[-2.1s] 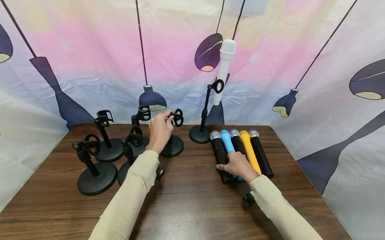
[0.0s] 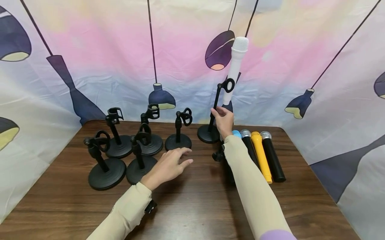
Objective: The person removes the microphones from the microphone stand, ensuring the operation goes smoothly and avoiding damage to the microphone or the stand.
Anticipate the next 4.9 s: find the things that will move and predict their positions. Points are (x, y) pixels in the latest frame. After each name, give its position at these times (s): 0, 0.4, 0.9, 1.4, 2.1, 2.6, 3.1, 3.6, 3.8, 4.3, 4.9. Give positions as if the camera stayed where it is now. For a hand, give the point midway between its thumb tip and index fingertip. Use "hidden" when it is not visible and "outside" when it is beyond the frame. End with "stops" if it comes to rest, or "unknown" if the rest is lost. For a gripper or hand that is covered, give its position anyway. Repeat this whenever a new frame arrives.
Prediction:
tall black microphone stand: (213, 114) (213, 114) (212, 117) (211, 121) (209, 131) (203, 141) (195, 145) (188, 148) (184, 148) stops
white microphone: (234, 69) (234, 69) (233, 72) (233, 76) (233, 83) (228, 90) (218, 93) (207, 95) (203, 94) stops
left hand: (188, 157) (187, 155) (186, 155) (185, 154) (183, 150) (182, 144) (183, 126) (188, 114) stops
right hand: (209, 108) (208, 108) (206, 112) (205, 116) (202, 127) (197, 136) (189, 141) (180, 144) (177, 144) (176, 145) (192, 111)

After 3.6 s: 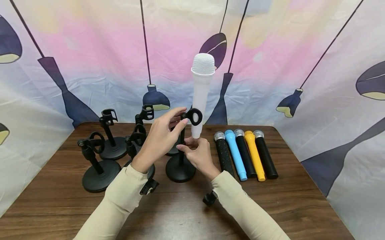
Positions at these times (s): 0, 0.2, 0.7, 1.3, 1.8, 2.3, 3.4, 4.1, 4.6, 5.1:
white microphone: (200, 95) (196, 94) (194, 94) (195, 95) (195, 95) (197, 92) (199, 79) (206, 71) (209, 68) (216, 62)
right hand: (175, 144) (172, 144) (171, 145) (186, 111) (187, 104) (187, 103) (189, 98) (193, 90) (196, 87) (201, 80)

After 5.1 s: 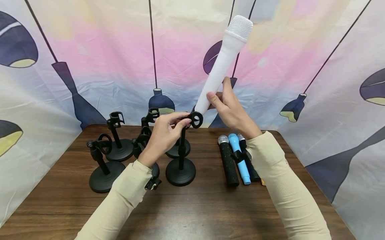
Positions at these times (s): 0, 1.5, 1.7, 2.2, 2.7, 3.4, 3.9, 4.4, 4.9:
white microphone: (220, 67) (234, 96) (230, 106) (220, 126) (217, 141) (214, 154) stops
left hand: (186, 117) (178, 124) (178, 128) (178, 139) (179, 148) (179, 150) stops
right hand: (206, 84) (221, 107) (219, 115) (214, 135) (211, 147) (209, 161) (207, 162) (207, 163) (208, 158)

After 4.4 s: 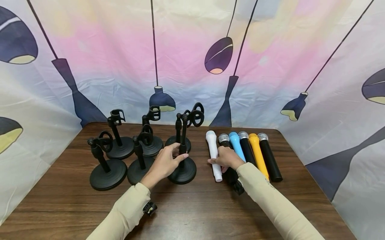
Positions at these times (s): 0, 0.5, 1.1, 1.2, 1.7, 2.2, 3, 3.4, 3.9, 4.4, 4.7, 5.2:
left hand: (181, 149) (181, 150) (182, 156) (182, 156) (180, 158) (181, 155) stops
right hand: (208, 161) (208, 157) (199, 146) (196, 146) (176, 147) stops

